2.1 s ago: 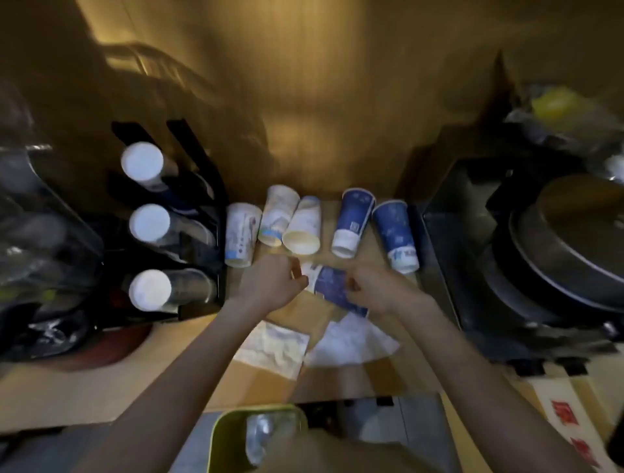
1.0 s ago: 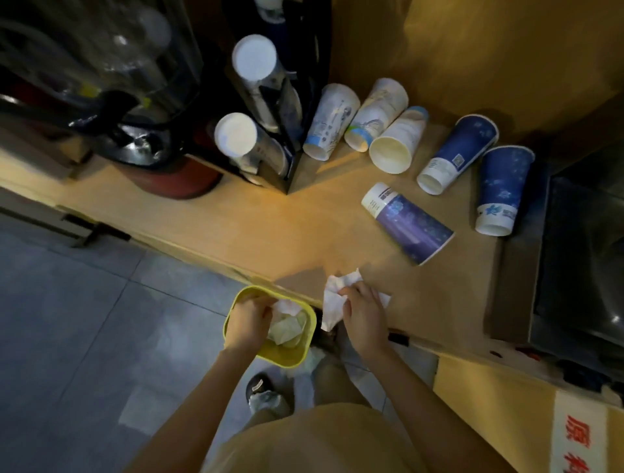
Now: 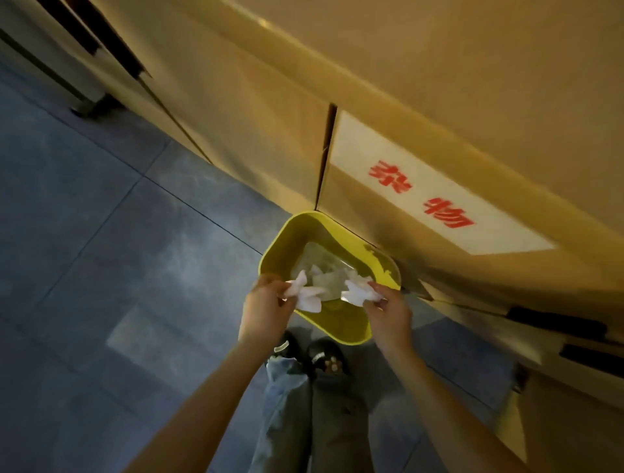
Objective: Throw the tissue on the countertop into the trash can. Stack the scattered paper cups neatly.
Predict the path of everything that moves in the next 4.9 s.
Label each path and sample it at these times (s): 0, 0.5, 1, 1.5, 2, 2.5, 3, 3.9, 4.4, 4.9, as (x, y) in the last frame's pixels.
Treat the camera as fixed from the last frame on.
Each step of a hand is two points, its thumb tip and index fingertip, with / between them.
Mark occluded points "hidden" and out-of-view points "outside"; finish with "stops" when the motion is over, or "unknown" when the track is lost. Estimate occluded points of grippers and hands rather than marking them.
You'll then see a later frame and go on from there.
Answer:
flat white tissue: (304, 294) (295, 260) (311, 268) (311, 268) hidden hidden hidden hidden hidden hidden
crumpled white tissue: (359, 290) (326, 267) (329, 285) (329, 285) (329, 285) hidden hidden hidden hidden hidden
left hand: (294, 295)/(292, 285) (309, 274)/(297, 264) (315, 274)/(302, 270) (389, 172)/(377, 197) unknown
right hand: (365, 302)/(365, 286) (328, 277)/(331, 274) (330, 272)/(327, 269) (445, 174)/(429, 182) unknown

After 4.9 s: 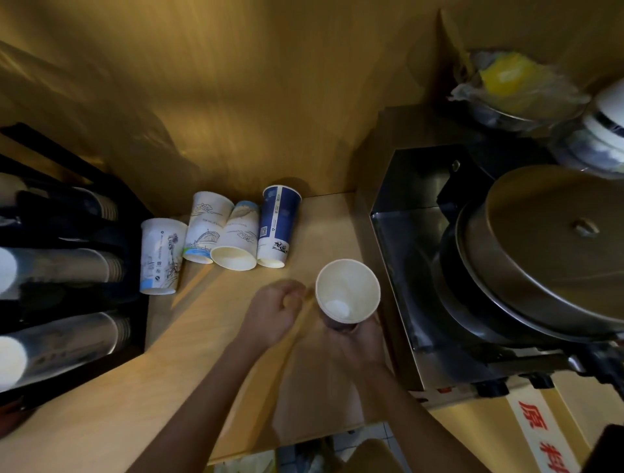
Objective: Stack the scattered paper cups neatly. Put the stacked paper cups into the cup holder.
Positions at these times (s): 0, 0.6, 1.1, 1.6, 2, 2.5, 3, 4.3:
blue snowflake paper cup: (343, 320) (343, 327) (341, 325) (347, 318) (342, 312) (349, 307) (364, 291) (360, 275)
blue paper cup with QR code: (278, 225) (283, 218) (298, 208) (336, 239) (355, 283) (354, 278) (369, 262) (370, 264)
left hand: (297, 298)/(306, 287) (293, 243)/(274, 217) (316, 238)/(283, 221) (361, 307)/(333, 254) (361, 328)/(334, 255) (370, 315)/(333, 243) (376, 295)/(347, 236) (167, 257)/(147, 228)
right hand: (325, 322)/(341, 302) (320, 321)/(349, 300) (324, 326)/(347, 299) (321, 327)/(338, 297) (323, 323)/(344, 297) (339, 313)/(347, 293) (350, 308)/(367, 292) (210, 254)/(208, 214)

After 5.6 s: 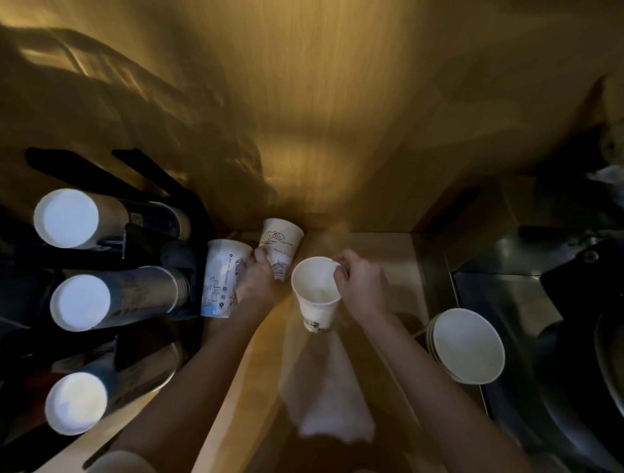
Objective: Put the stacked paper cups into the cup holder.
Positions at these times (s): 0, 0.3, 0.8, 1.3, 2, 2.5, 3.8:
white paper cup with blue print: (223, 278) (223, 278) (223, 278) (223, 278) (274, 276) (279, 280) (311, 294)
white paper cup with building sketch: (279, 247) (283, 253) (274, 219) (324, 289) (314, 302) (312, 302) hidden
white paper cup with blue base: (318, 293) (319, 300) (312, 307) (315, 329) (311, 336) (307, 333) (311, 330)
left hand: (279, 281)/(261, 256) (274, 286)/(255, 250) (287, 272)/(244, 217) (320, 323)/(293, 279) (302, 320)/(282, 280) (283, 311)/(260, 296) (327, 330)/(288, 269)
right hand: (339, 264)/(336, 255) (339, 279)/(336, 271) (337, 288)/(333, 274) (347, 301)/(340, 296) (310, 333)/(328, 276) (303, 335)/(328, 276) (307, 336)/(328, 282)

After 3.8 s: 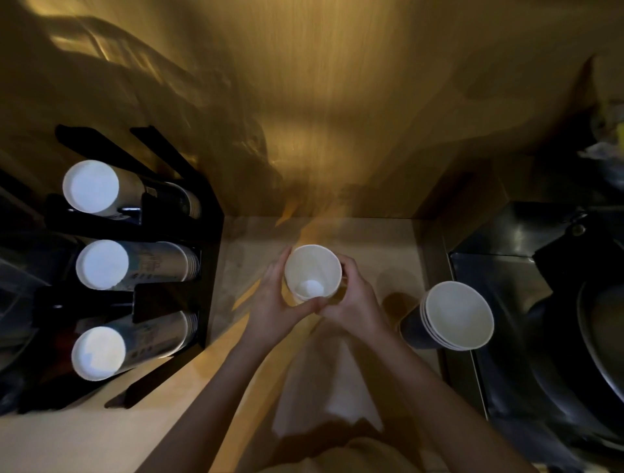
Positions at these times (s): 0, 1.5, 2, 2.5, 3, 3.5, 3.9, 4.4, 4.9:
blue snowflake paper cup: (437, 322) (437, 322) (437, 322) (437, 322) (437, 322) (437, 322) (437, 322) (432, 328) (407, 300)
blue paper cup with QR code: (458, 315) (458, 315) (458, 315) (458, 315) (458, 315) (458, 315) (458, 315) (458, 312) (427, 291)
white paper cup with blue print: (313, 272) (168, 384) hidden hidden hidden hidden hidden hidden hidden
white paper cup with blue base: (311, 299) (166, 292) (35, 363) (84, 343) (111, 343) (127, 343) (107, 350) stops
left hand: (325, 300)/(290, 244) (144, 428)/(110, 331) outside (12, 416)/outside (91, 389)/(57, 330) (106, 374)/(79, 322) (314, 333)/(305, 282) (441, 319)/(414, 298) (389, 273)/(407, 324)
right hand: (307, 307)/(328, 258) (168, 398)/(184, 332) (31, 453)/(74, 348) (80, 396)/(104, 324) (83, 374)/(105, 341) (111, 363)/(123, 352) (348, 321)/(342, 293) (482, 341)/(498, 324) (455, 321)/(458, 292)

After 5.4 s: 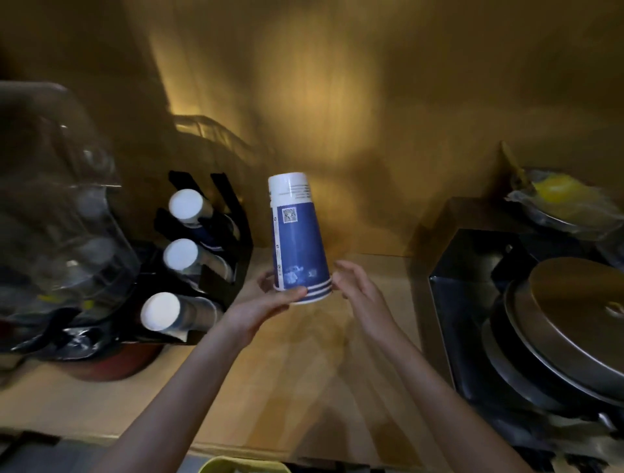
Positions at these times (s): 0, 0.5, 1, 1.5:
blue snowflake paper cup: (297, 239) (240, 210) (176, 172) (194, 182)
left hand: (309, 296)/(289, 270) (236, 278)/(207, 226) (154, 146)/(105, 97) (179, 164)/(149, 126)
right hand: (332, 273)/(331, 260) (219, 270)/(243, 225) (172, 215)/(191, 172) (187, 205)/(202, 170)

